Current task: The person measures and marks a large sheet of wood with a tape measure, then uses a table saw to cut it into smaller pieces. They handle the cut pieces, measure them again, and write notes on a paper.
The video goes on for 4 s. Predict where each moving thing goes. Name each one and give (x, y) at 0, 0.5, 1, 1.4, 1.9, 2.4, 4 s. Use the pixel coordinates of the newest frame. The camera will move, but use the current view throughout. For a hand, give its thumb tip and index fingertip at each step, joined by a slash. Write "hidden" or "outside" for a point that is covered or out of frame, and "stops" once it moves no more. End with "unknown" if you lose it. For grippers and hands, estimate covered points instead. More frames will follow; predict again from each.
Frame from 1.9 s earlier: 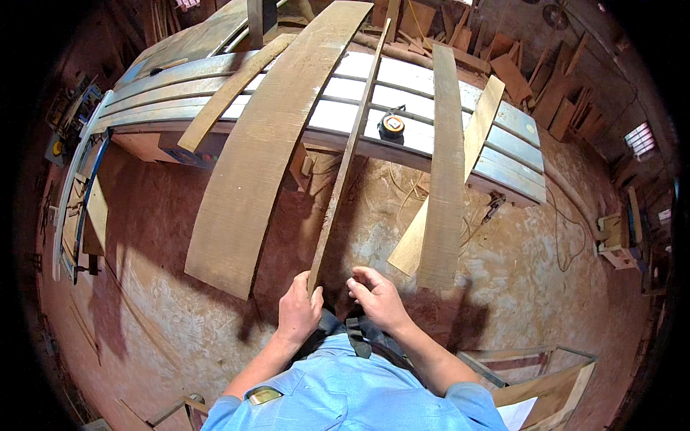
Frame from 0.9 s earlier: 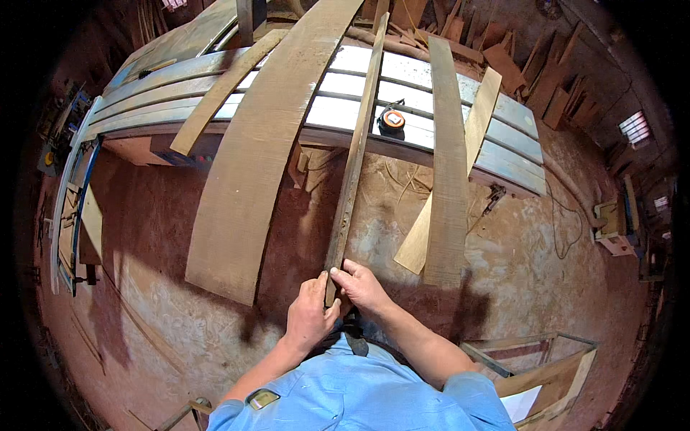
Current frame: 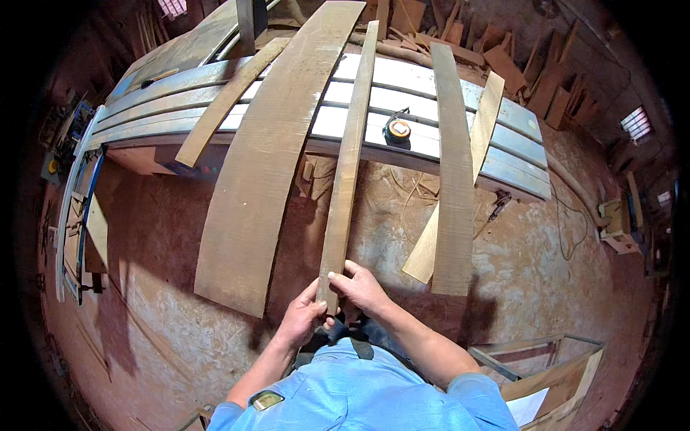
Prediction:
narrow wooden strip: (350, 151) (348, 157) (363, 151) (360, 139) (360, 146) stops
short wooden board: (227, 97) (227, 97) (227, 97) (227, 97) (234, 97) (209, 46) (515, 162)
left hand: (327, 303)/(330, 278) (326, 303)/(341, 289) (262, 280)/(262, 269) (185, 191)/(191, 193) (189, 143)/(200, 141) (174, 155)/(186, 145) (417, 237)/(411, 218)
right hand: (331, 275)/(329, 272) (328, 272)/(330, 270) (358, 255)/(354, 257) (374, 265)/(377, 262) (394, 332)/(392, 328) (431, 302)/(431, 301) (467, 278)/(462, 271)

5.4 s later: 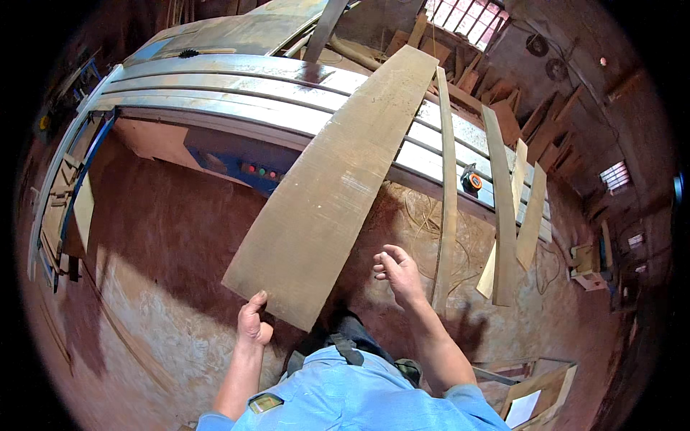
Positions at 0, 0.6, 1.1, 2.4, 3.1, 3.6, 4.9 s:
wide long wooden board: (345, 178) (341, 160) (337, 173) (201, 197) (195, 148) (193, 151) (146, 145)
metal sliding saw table: (313, 102) (313, 102) (313, 102) (313, 102) (261, 89) (257, 99) (261, 101)
left hand: (263, 295)/(270, 286) (226, 284)/(237, 280) (221, 307)/(228, 304) (171, 383)/(181, 376) (141, 326)/(148, 322) (140, 329)/(147, 325) (86, 283)/(94, 285)
right hand: (383, 253)/(383, 246) (378, 167)/(368, 173) (365, 170)/(352, 172) (207, 223)/(203, 232) (257, 132)/(264, 107) (267, 133)/(271, 111) (327, 153)/(329, 118)

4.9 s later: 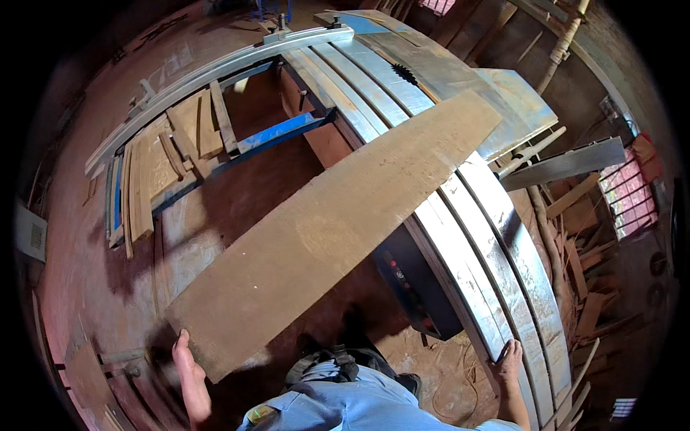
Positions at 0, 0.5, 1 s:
wide long wooden board: (345, 215) (321, 179) (299, 163)
metal sliding saw table: (469, 232) (459, 216) (441, 189)
left hand: (183, 330)/(189, 326) (155, 271)/(161, 272) (136, 247)/(143, 249)
right hand: (489, 364)/(513, 341) (500, 371)/(522, 354) (402, 216)/(425, 189)

